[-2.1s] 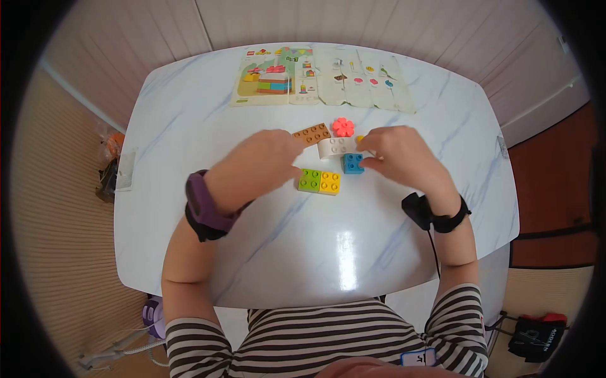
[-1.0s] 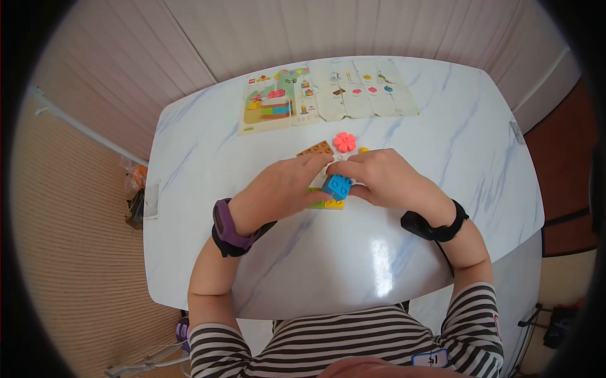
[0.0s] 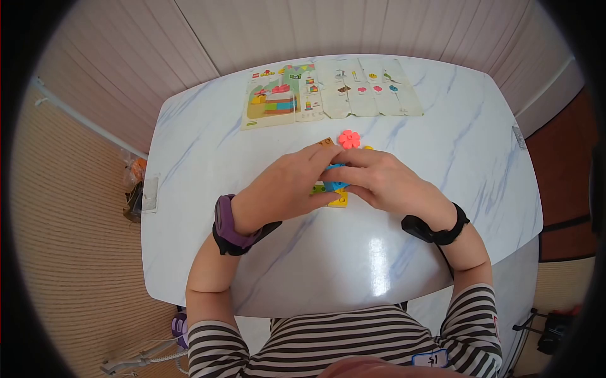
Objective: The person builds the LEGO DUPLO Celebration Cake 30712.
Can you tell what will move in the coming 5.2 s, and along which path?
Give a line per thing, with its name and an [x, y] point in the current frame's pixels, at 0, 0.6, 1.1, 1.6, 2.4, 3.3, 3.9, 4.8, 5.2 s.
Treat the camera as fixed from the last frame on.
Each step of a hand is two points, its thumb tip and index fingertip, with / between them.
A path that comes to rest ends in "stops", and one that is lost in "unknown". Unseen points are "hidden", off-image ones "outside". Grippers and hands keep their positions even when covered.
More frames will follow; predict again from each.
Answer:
blue square brick: [334, 178] [327, 179] [316, 177] [320, 182] [328, 189] [340, 192] [337, 193] stops
green and yellow brick base: [330, 197] [330, 197] [329, 194] [333, 193] [340, 193] [348, 190] [345, 190] [344, 195] [344, 195]
left hand: [332, 196]/[343, 150] [328, 200]/[327, 168] [316, 196]/[320, 168] [317, 191]/[318, 172] [321, 200]/[321, 179] [324, 204]/[321, 186] [307, 200]/[308, 190] [288, 206]/[283, 185] [254, 183]/[248, 164]
right hand: [347, 186]/[329, 179] [352, 184]/[331, 181] [347, 201]/[344, 185] [351, 201]/[349, 184] [359, 200]/[356, 183] [360, 199]/[359, 184] [342, 201]/[340, 183] [372, 139]/[373, 128] [320, 166]/[307, 158]

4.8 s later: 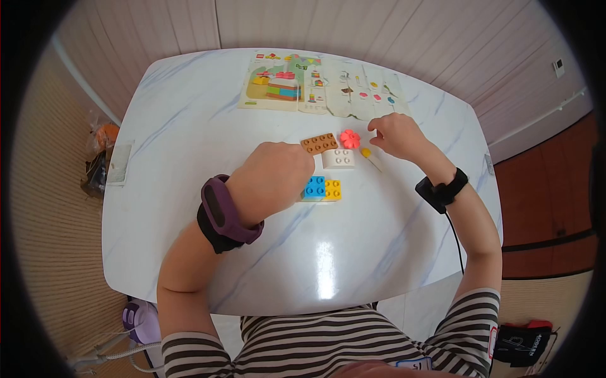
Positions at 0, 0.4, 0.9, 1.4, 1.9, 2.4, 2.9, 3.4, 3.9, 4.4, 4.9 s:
coral pink square brick: [277, 166] [277, 166] [315, 170] [358, 175] [363, 185] [353, 185] [350, 185] [350, 187] [348, 195] stops
left hand: [292, 195]/[290, 172] [269, 164]/[267, 141] [287, 186]/[281, 169] [311, 199]/[311, 178] [321, 206]/[314, 185] [321, 203]/[315, 186] [321, 202]/[315, 187] [319, 200]/[313, 189] [317, 198]/[299, 178] [307, 161]/[300, 147] [303, 152]/[299, 140]
right hand: [373, 143]/[374, 133] [327, 159]/[315, 148] [289, 167]/[280, 160] [367, 184]/[358, 165] [366, 198]/[364, 177] [358, 201]/[354, 179] [354, 201]/[351, 181] [353, 200]/[348, 180] [354, 163]/[350, 150] [341, 145]/[337, 138] [336, 141]/[334, 134]

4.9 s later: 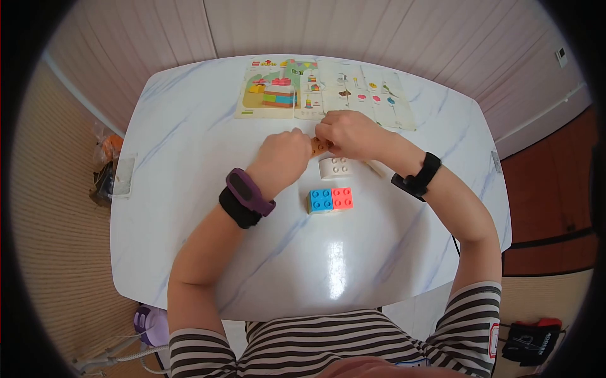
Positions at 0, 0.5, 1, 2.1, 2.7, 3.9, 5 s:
brown flat plate: [319, 146] [338, 182] [341, 197] [337, 197] [336, 197] [339, 198] hidden
coral pink flower piece: [347, 144] [347, 144] [347, 144] [347, 144] [347, 144] [346, 145] [338, 184]
left hand: [300, 160]/[295, 148] [318, 199]/[312, 178] [320, 212]/[318, 193] [318, 212]/[313, 194] [317, 217]/[309, 195] [316, 210]/[312, 194] [331, 202]/[317, 174]
right hand: [333, 148]/[330, 141] [356, 191]/[355, 177] [359, 207]/[356, 192] [353, 211]/[348, 190] [357, 210]/[350, 189] [354, 150]/[340, 139] [346, 197]/[335, 178]

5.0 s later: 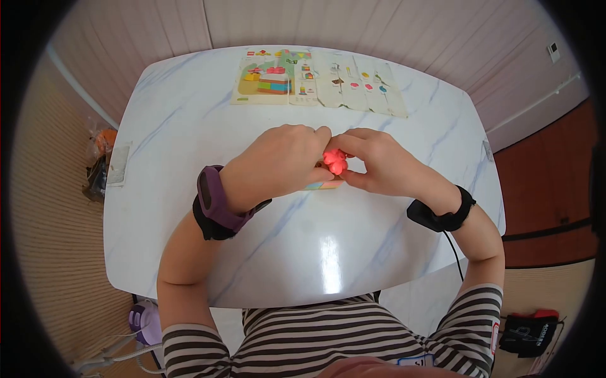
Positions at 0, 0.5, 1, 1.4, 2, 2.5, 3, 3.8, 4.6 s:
blue square brick: [313, 186] hidden hidden hidden hidden [316, 186] [300, 177] [275, 162] [345, 188]
coral pink square brick: [330, 184] hidden hidden hidden hidden [330, 186] [329, 187] [290, 158] [361, 188]
brown flat plate: hidden hidden hidden hidden hidden [326, 175] [325, 175] [283, 148] [353, 178]
coral pink flower piece: [334, 161] [328, 168] [328, 170] [328, 170] [328, 169] [326, 169] [325, 170] [280, 142] [359, 173]
green and yellow brick base: hidden hidden hidden hidden hidden hidden hidden [283, 165] [351, 193]
left hand: [328, 178]/[314, 151] [321, 178]/[310, 158] [323, 178]/[308, 160] [323, 180]/[308, 161] [322, 180]/[308, 164] [308, 183]/[296, 169] [304, 184]/[297, 170] [264, 159]/[253, 145] [337, 193]/[341, 165]
right hand: [343, 173]/[332, 154] [337, 178]/[330, 163] [338, 179]/[330, 164] [336, 180]/[334, 164] [332, 183]/[327, 166] [380, 150]/[373, 137] [375, 147]/[369, 135] [376, 151]/[371, 139] [373, 156]/[363, 134]

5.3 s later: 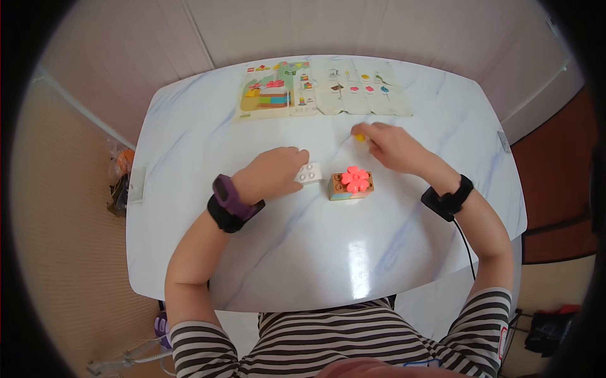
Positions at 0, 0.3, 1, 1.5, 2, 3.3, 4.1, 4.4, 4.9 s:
white curved brick: [307, 173] [295, 191] [278, 198] [278, 198] [278, 198] hidden [288, 190] [288, 187] [292, 188]
white toy candle with yellow flame: [362, 138] [308, 146] [291, 179] [281, 187] [286, 186] [284, 183] hidden hidden [294, 179]
left hand: [296, 184]/[298, 167] [285, 207]/[285, 185] [278, 191]/[274, 172] [280, 192]/[276, 176] [286, 191]/[282, 186] [291, 193]/[284, 186] [287, 193]/[287, 183] stops
right hand: [372, 147]/[356, 132] [315, 161]/[304, 144] [297, 190]/[295, 179] [293, 191]/[284, 182] [296, 188]/[290, 181] [295, 188]/[297, 182] [310, 184]/[298, 182] [311, 188]/[299, 182] [317, 175]/[294, 169]

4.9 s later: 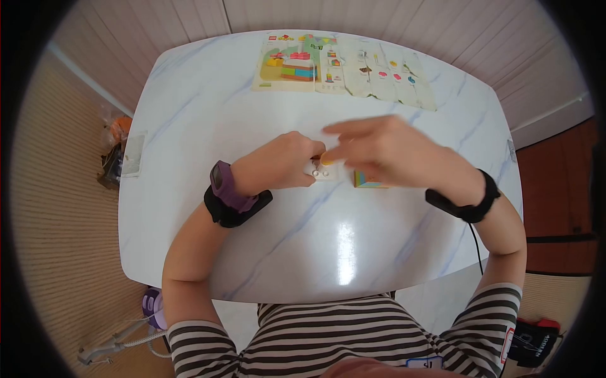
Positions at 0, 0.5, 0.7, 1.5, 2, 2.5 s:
blue square brick: [361, 179] [361, 176] [364, 147] stops
brown flat plate: hidden [381, 169] [381, 138] stops
coral pink flower piece: hidden [386, 164] [384, 132] [381, 129] stops
white curved brick: [321, 172] [314, 146] [310, 131] stops
white toy candle with yellow flame: [325, 163] [314, 135] [310, 119] stops
green and yellow brick base: [370, 185] [367, 184] [371, 154] stops
left hand: [308, 176]/[315, 161] [300, 154]/[298, 140] [301, 139]/[294, 126] [300, 140]/[292, 125] [287, 158]/[284, 123] [304, 262]/[312, 222]
right hand: [357, 163]/[335, 153] [384, 186]/[384, 161] [382, 157]/[389, 140] [382, 156]/[385, 135] [413, 171]/[416, 135] [394, 293]/[395, 289]

